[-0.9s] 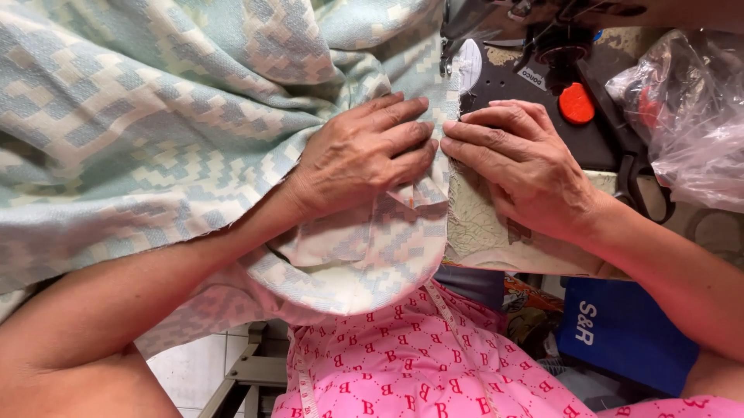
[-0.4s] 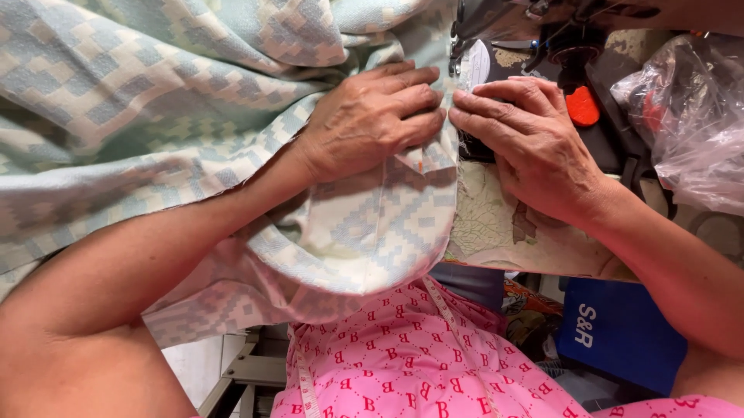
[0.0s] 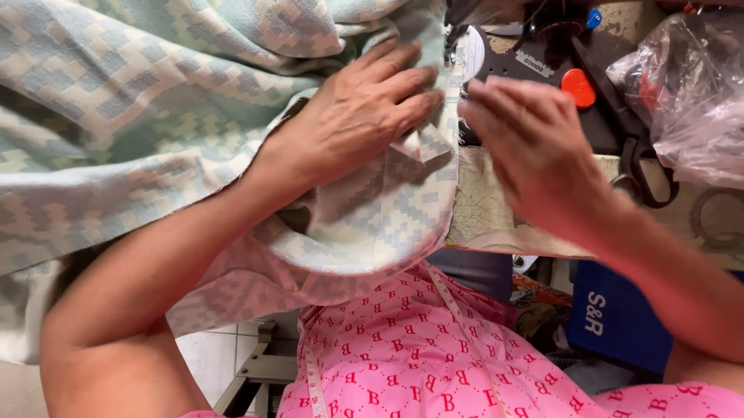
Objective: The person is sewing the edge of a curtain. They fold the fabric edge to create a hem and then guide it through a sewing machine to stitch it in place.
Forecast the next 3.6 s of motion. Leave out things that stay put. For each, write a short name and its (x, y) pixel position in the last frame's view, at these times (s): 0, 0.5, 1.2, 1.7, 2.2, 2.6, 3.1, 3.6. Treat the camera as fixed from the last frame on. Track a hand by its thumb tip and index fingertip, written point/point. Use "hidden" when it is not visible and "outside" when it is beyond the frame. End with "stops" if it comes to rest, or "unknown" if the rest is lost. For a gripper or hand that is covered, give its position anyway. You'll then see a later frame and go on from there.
pale green and cream patterned curtain: (215, 125) (233, 143) (244, 145) (233, 149) (240, 142) (242, 143) (240, 140) (243, 127)
left hand: (421, 109)/(439, 88) (422, 155)/(418, 160) (438, 162)/(451, 142) (445, 157)/(440, 139) (456, 180)/(435, 114) (455, 177)/(431, 113) (451, 163)/(432, 100) (452, 140)/(431, 81)
right hand: (487, 145)/(461, 113) (438, 249)/(419, 222) (440, 248)/(419, 226) (460, 163)/(448, 136) (464, 171)/(447, 140) (466, 171)/(449, 143) (459, 156)/(446, 131) (466, 134)/(448, 109)

